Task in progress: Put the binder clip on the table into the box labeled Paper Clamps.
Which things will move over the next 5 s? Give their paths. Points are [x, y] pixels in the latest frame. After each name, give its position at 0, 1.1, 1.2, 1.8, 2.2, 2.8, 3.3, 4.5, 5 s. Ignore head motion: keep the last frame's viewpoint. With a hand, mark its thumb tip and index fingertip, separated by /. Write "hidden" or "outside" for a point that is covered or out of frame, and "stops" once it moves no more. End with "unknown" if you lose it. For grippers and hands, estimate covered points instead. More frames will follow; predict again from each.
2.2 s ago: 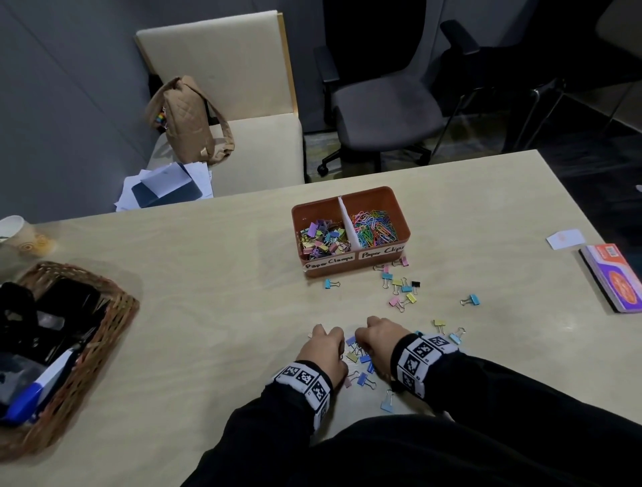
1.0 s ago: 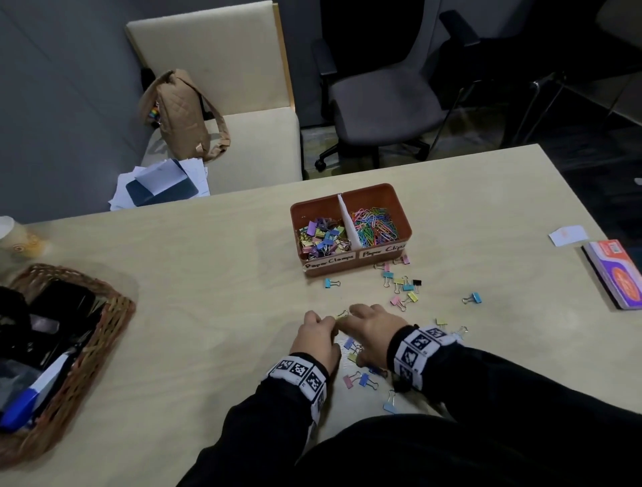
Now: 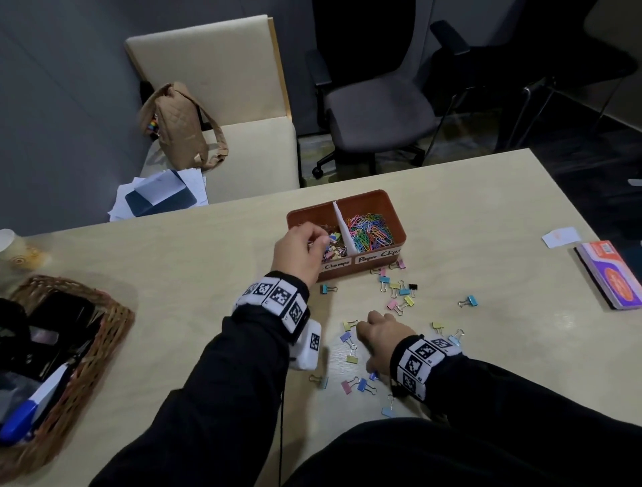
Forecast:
large black binder clip: hidden [400, 391] [400, 391] [400, 391] [393, 378] [384, 360] [370, 299] hidden hidden
blue binder clip: hidden [377, 373] [377, 373] [377, 373] [369, 371] [370, 354] stops
pink binder clip: [348, 386] [348, 386] [348, 386] [348, 386] [348, 386] [350, 372] [343, 366] hidden hidden
left hand: [325, 235]/[328, 239] [315, 378]/[315, 372] [316, 370]/[321, 365] [348, 383]/[345, 376] [331, 326]/[328, 332] [344, 369]/[339, 365] [342, 364]/[338, 344] [324, 253]/[320, 243] [402, 412]/[373, 372]
right hand: [372, 358]/[363, 336] [343, 257]/[336, 267] [334, 235]/[325, 236] [401, 381]/[373, 365] [384, 361]/[374, 356] [389, 361]/[378, 351] [366, 309]/[364, 304] [405, 371]/[394, 353] [415, 365]/[403, 362]

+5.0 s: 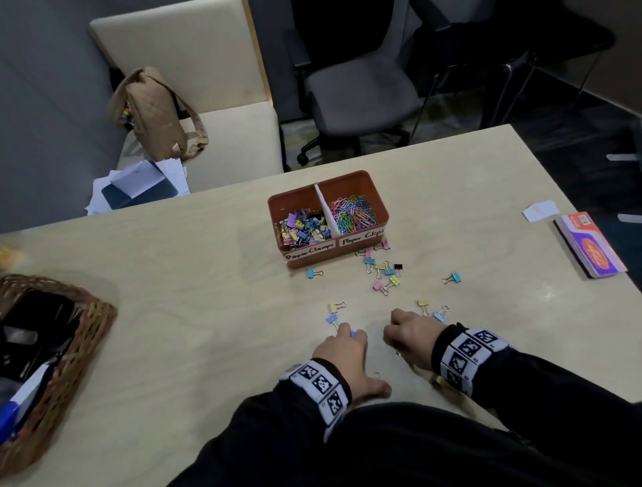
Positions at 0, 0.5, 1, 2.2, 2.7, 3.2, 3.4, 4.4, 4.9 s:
blue binder clip: hidden hidden hidden [433, 366] [405, 351] [405, 351] [405, 351] [393, 340] hidden
left hand: [389, 387]/[361, 351] [357, 361]/[361, 349] [353, 365]/[353, 346] [311, 239]/[308, 234] [344, 306]/[342, 296] [341, 327]/[346, 321] [338, 332]/[340, 316] [351, 329]/[345, 314] [346, 329]/[348, 324]
right hand: [402, 342]/[390, 340] [398, 341]/[386, 340] [387, 330]/[381, 335] [439, 399]/[407, 338] [432, 352]/[416, 347] [412, 324]/[407, 323] [382, 296]/[383, 291] [393, 348]/[389, 324] [401, 335]/[391, 335]

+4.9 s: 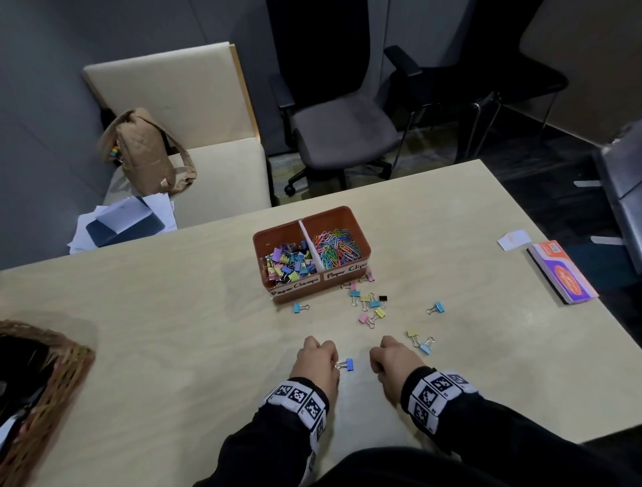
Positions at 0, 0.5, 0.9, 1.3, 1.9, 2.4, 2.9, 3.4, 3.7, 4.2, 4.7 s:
teal binder clip: [299, 308] [299, 308] [299, 308] [299, 308] hidden hidden hidden hidden hidden hidden [312, 305]
pink binder clip: [364, 318] [364, 318] [364, 318] [364, 318] [364, 318] [364, 318] [364, 338] [365, 348] stops
teal binder clip: [354, 293] [354, 293] [354, 293] [354, 293] [354, 293] [354, 293] [353, 335] [353, 348] stops
left hand: [334, 365]/[336, 359] [326, 362]/[330, 361] [308, 341]/[326, 346] [266, 264]/[273, 255] [315, 323]/[318, 312] [310, 332]/[315, 313] [325, 346]/[328, 330] [339, 363]/[335, 331] [342, 358]/[342, 334] [333, 357]/[338, 349] [323, 309]/[320, 304]
right hand: [389, 369]/[378, 370] [377, 339]/[373, 337] [369, 305]/[364, 308] [323, 269]/[308, 251] [396, 284]/[385, 279] [379, 330]/[358, 279] [383, 334]/[354, 304] [401, 351]/[401, 313] [421, 354]/[405, 331] [418, 349]/[405, 336] [412, 348]/[408, 350]

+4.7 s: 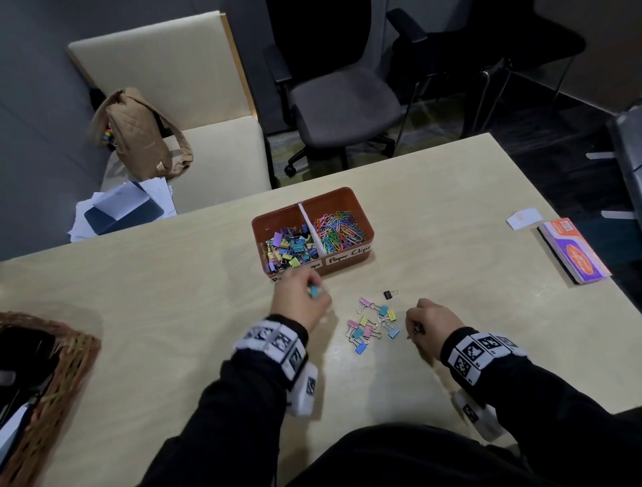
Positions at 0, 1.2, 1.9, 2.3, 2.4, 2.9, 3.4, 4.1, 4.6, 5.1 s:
blue binder clip: [360, 347] [360, 347] [360, 347] [360, 347] [360, 347] [360, 347] [360, 347] [360, 347] [324, 343] hidden
teal binder clip: [357, 332] [355, 339] [351, 336] [349, 335] [349, 336] [349, 340] [301, 270] hidden hidden hidden
left hand: [325, 294]/[322, 290] [345, 339]/[347, 328] [349, 335]/[351, 325] [346, 335]/[349, 331] [349, 343]/[350, 332] [338, 340]/[348, 338] [308, 277]/[305, 276] [294, 297]/[300, 295] [328, 348]/[329, 342] [338, 319]/[343, 315]
right hand: [417, 331]/[412, 333] [318, 237]/[306, 213] [381, 323]/[371, 301] [398, 328]/[382, 324] [399, 327]/[383, 322] [393, 330]/[381, 332] [386, 314]/[378, 312] [303, 246]/[291, 227] [379, 327]/[353, 312] [398, 312]/[386, 309]

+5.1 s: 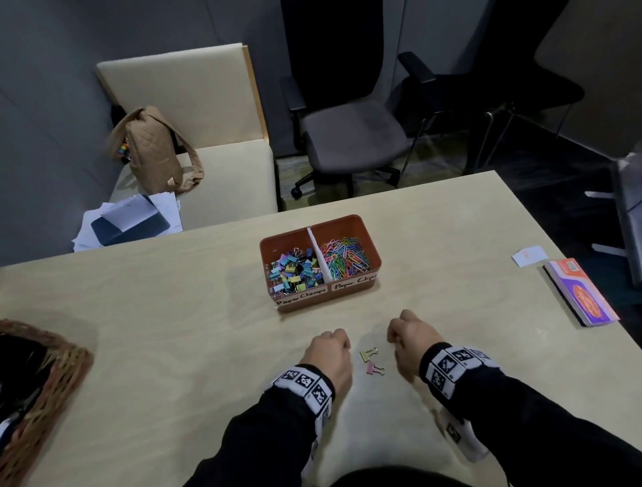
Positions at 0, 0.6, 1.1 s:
left hand: [341, 348]/[345, 344] [365, 364]/[357, 347] [359, 364]/[355, 349]
right hand: [401, 344]/[389, 340] [406, 357]/[396, 337] [396, 349]/[394, 333]

